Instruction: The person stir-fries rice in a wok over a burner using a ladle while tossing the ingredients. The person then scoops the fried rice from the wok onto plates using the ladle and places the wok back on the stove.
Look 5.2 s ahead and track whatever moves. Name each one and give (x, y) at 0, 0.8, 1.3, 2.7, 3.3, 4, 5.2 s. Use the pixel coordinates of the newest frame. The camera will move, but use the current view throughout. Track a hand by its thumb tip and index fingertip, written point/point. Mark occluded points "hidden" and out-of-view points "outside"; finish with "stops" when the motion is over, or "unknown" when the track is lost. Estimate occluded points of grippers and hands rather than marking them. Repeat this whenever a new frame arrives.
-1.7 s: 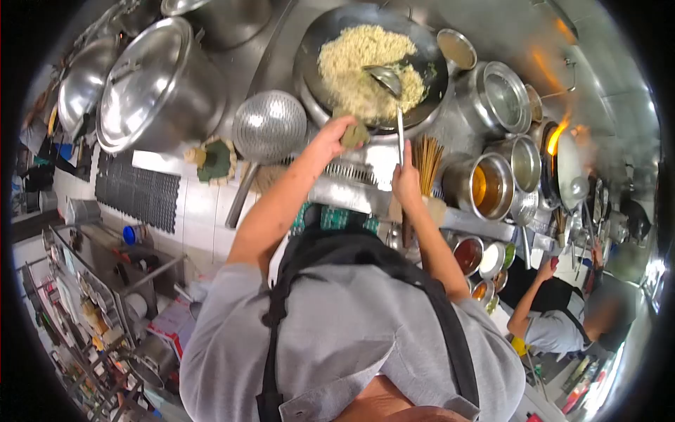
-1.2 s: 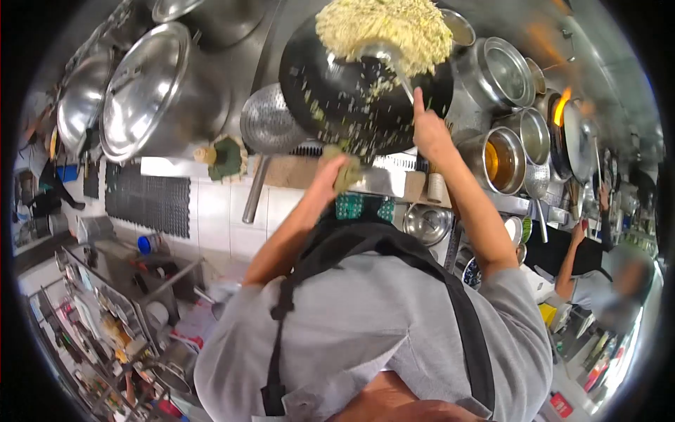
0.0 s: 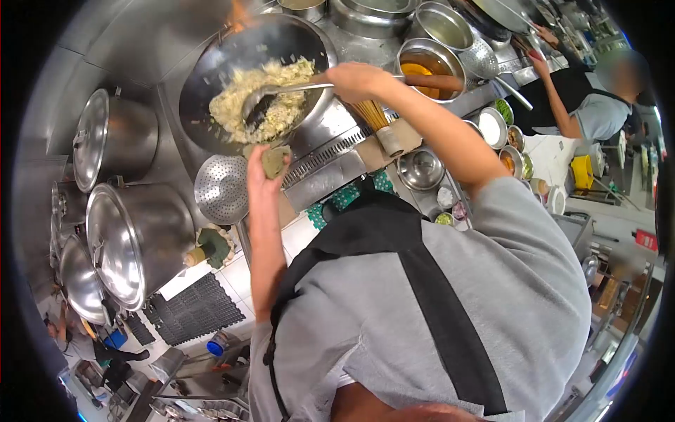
black wok: (254, 84) (248, 83) stops
long steel ladle with wooden handle: (322, 84) (306, 98) (300, 86) (338, 74) (356, 83) (272, 88) (294, 84)
olive green cloth: (273, 160) (280, 153) (287, 160) (281, 239) (265, 225) (265, 213) (275, 138)
fried rice: (258, 98) (254, 97) (248, 85) (241, 86) (241, 86) (226, 97) (251, 87)
left hand: (263, 146)/(269, 140) (267, 141)/(271, 135) (281, 158)/(285, 153) (268, 228)/(279, 220) (253, 218)/(261, 207) (258, 207)/(268, 194) (265, 124)/(271, 122)
right hand: (343, 90)/(314, 79) (346, 102)/(314, 84) (332, 95)/(312, 79) (374, 83)/(347, 66) (380, 85)/(354, 68) (276, 93)/(275, 84) (333, 103)/(307, 77)

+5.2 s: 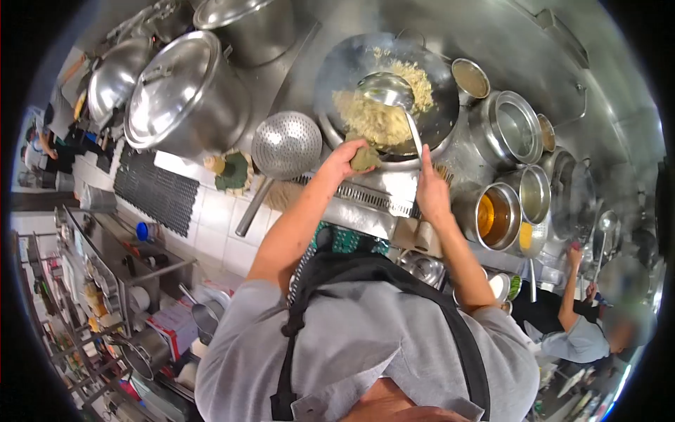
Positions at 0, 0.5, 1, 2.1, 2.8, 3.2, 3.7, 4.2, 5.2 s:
black wok: (386, 95) (376, 105) (377, 103) (382, 101) (387, 91) (387, 91) (387, 91) (389, 90) (376, 99)
long steel ladle with wooden handle: (416, 139) (409, 143) (394, 151) (400, 156) (408, 117) (435, 129) (427, 141) (418, 131) (395, 180)
olive green cloth: (363, 156) (350, 186) (351, 170) (351, 180) (287, 201) (279, 206) (304, 200) (358, 152) (355, 166)
fried rice: (382, 103) (389, 87) (380, 107) (384, 96) (383, 97) (383, 97) (383, 97) (384, 95) (372, 110)
left hand: (367, 140)/(371, 142) (352, 176)/(358, 173) (358, 160)/(360, 159) (356, 169)/(361, 168) (285, 191)/(295, 190) (275, 196)/(286, 194) (300, 184)/(315, 185) (357, 130)/(364, 139) (359, 153)/(364, 154)
right hand: (424, 178)/(429, 145) (418, 177)/(420, 149) (404, 182)/(407, 153) (402, 183)/(412, 157) (403, 117)/(404, 118) (434, 138)/(439, 124) (427, 143)/(426, 147) (418, 150)/(425, 129) (404, 212)/(409, 178)

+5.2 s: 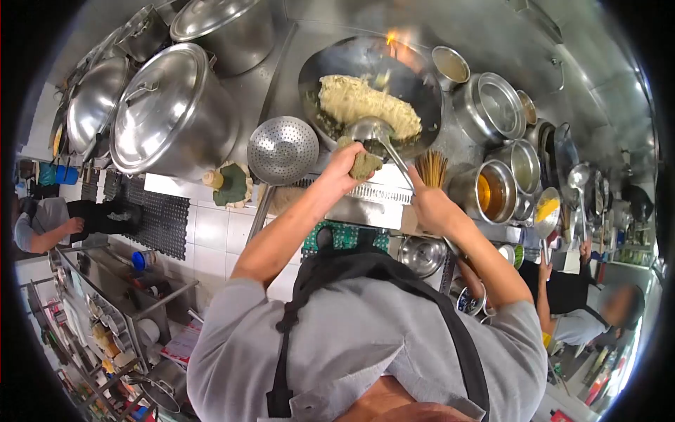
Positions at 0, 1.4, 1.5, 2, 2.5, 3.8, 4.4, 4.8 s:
black wok: (369, 95) (375, 95) (376, 97) (371, 111) (372, 102) (355, 121) (375, 169) (412, 273)
long steel ladle with wooden handle: (404, 171) (400, 156) (402, 142) (400, 146) (404, 166) (390, 183) (410, 246) (393, 348)
olive green cloth: (362, 162) (367, 167) (358, 183) (347, 197) (350, 182) (320, 207) (306, 242) (322, 288)
fried rice: (367, 105) (374, 104) (380, 94) (375, 87) (371, 80) (348, 130) (359, 173) (398, 267)
left hand: (364, 149)/(369, 150) (368, 152)/(371, 152) (359, 171)/(365, 169) (353, 189)/(356, 185) (354, 169)/(357, 163) (324, 195)/(333, 194) (313, 234)/(319, 225) (337, 286)/(348, 280)
right hand: (417, 200)/(417, 167) (417, 186)/(411, 152) (412, 168)/(412, 138) (410, 175)/(413, 145) (407, 197)/(415, 170) (390, 183)/(382, 183) (408, 267)/(403, 256) (381, 363)/(382, 352)

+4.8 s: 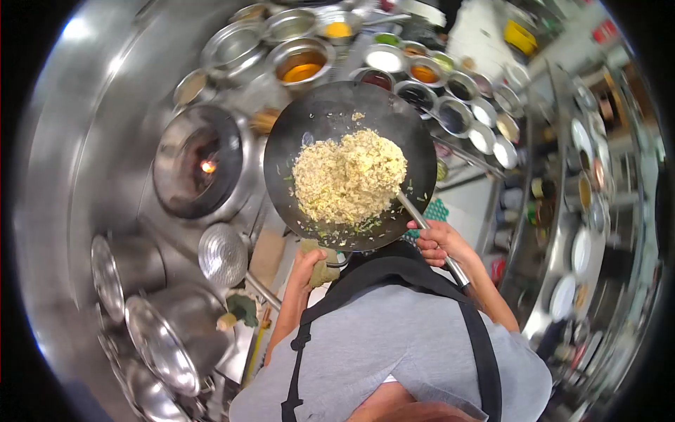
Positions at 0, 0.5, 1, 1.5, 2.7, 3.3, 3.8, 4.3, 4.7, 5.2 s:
black wok: (350, 166) (505, 181) (563, 208) (580, 209) (517, 182) (538, 179) (530, 185) (528, 188) (532, 189) (545, 190)
long steel ladle with wooden handle: (413, 213) (532, 245) (584, 257) (610, 248) (571, 237) stops
olive green cloth: (322, 267) (455, 226) (528, 227) (551, 223) (485, 218) (514, 224) (512, 245) (510, 246) (515, 246) (531, 240)
fried rice: (347, 177) (500, 186) (558, 210) (575, 211) (514, 188) (535, 188) (529, 194) (527, 199) (531, 199) (543, 199)
white plate: (562, 296) (562, 296) (562, 296) (562, 296) (577, 269) (575, 279) stops
left hand: (323, 252)/(325, 238) (464, 219)/(462, 215) (535, 220)/(531, 223) (557, 219)/(555, 218) (491, 219)/(484, 214) (518, 212)/(514, 216) (520, 238)/(509, 228) (516, 250)/(507, 232) (520, 244)/(512, 235) (534, 230)/(529, 230)
right hand: (422, 234)/(412, 228) (534, 252)/(528, 244) (586, 258)/(584, 252) (613, 242)/(610, 238) (579, 252)/(582, 254) (582, 251)/(584, 250) (576, 242)/(575, 243) (583, 242)/(581, 243) (589, 244)/(587, 243) (575, 231)/(582, 233)

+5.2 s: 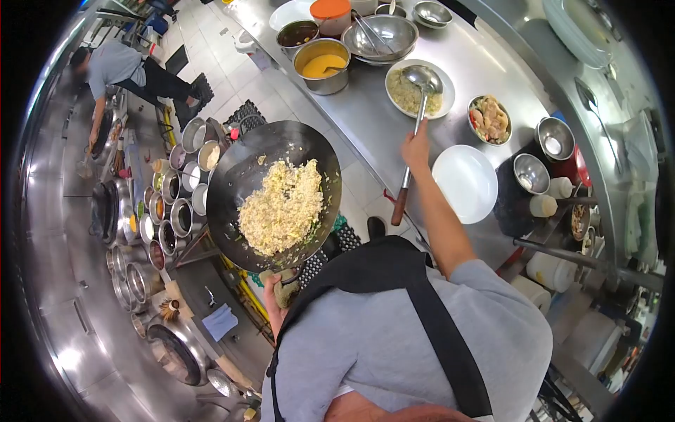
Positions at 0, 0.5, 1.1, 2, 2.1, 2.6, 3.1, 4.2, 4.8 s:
black wok: (274, 196) (270, 201) (278, 243) (286, 233) (280, 245) (274, 273) (284, 242) (380, 229) (287, 252)
long steel ladle with wooden handle: (416, 135) (422, 166) (335, 299) (329, 331) (315, 341) (311, 325) (305, 340) (486, 316) (465, 238)
olive green cloth: (283, 287) (265, 282) (251, 294) (267, 281) (257, 310) (249, 315) (259, 314) (325, 297) (267, 325)
fried rice: (281, 207) (271, 212) (266, 235) (273, 226) (276, 221) (281, 284) (295, 242) (362, 244) (282, 269)
left hand: (275, 279)/(282, 270) (259, 272)/(267, 267) (252, 288)/(259, 280) (264, 277)/(270, 273) (257, 305)/(263, 292) (251, 305)/(259, 299) (258, 308)/(262, 294) (328, 288)/(337, 284) (266, 319)/(271, 311)
right hand: (409, 131)/(427, 117) (413, 181)/(416, 160) (337, 314)/(335, 293) (320, 345)/(324, 331) (310, 344)/(306, 340) (299, 306)/(294, 305) (295, 327)/(290, 320) (490, 301)/(483, 296) (462, 237)/(473, 227)

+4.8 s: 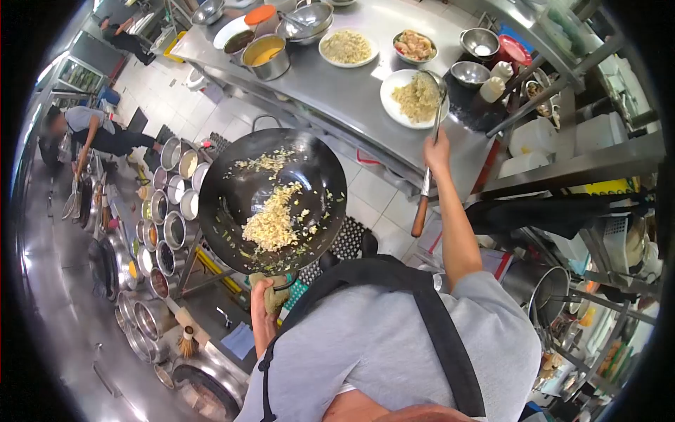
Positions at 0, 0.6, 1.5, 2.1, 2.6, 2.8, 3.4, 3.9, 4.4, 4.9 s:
black wok: (272, 202) (260, 217) (262, 208) (264, 142) (283, 229) (290, 216) (302, 198) (290, 214) (285, 216) (283, 192)
long steel ladle with wooden handle: (435, 137) (431, 126) (321, 269) (337, 202) (347, 286) (367, 271) (458, 118) (446, 120) (432, 129) (315, 158)
olive green cloth: (273, 290) (269, 303) (245, 287) (267, 258) (260, 291) (268, 289) (285, 287) (283, 296) (283, 300) (274, 282)
fried rice: (272, 220) (261, 235) (253, 233) (264, 112) (285, 245) (293, 233) (312, 216) (301, 231) (299, 229) (291, 210)
left hand: (269, 281)/(273, 274) (266, 295)/(270, 286) (242, 274)/(253, 264) (265, 247)/(265, 233) (263, 283)/(267, 275) (269, 278)/(274, 271) (285, 276)/(293, 271) (282, 287)/(287, 281) (278, 289)/(285, 283) (273, 272)/(277, 257)
right hand: (430, 136)/(436, 125) (424, 137)/(432, 116) (332, 290)/(326, 265) (324, 214)/(331, 196) (344, 280)/(336, 277) (365, 268)/(355, 262) (447, 110)/(449, 112) (442, 121)/(451, 104) (432, 145)/(438, 122) (334, 170)/(313, 149)

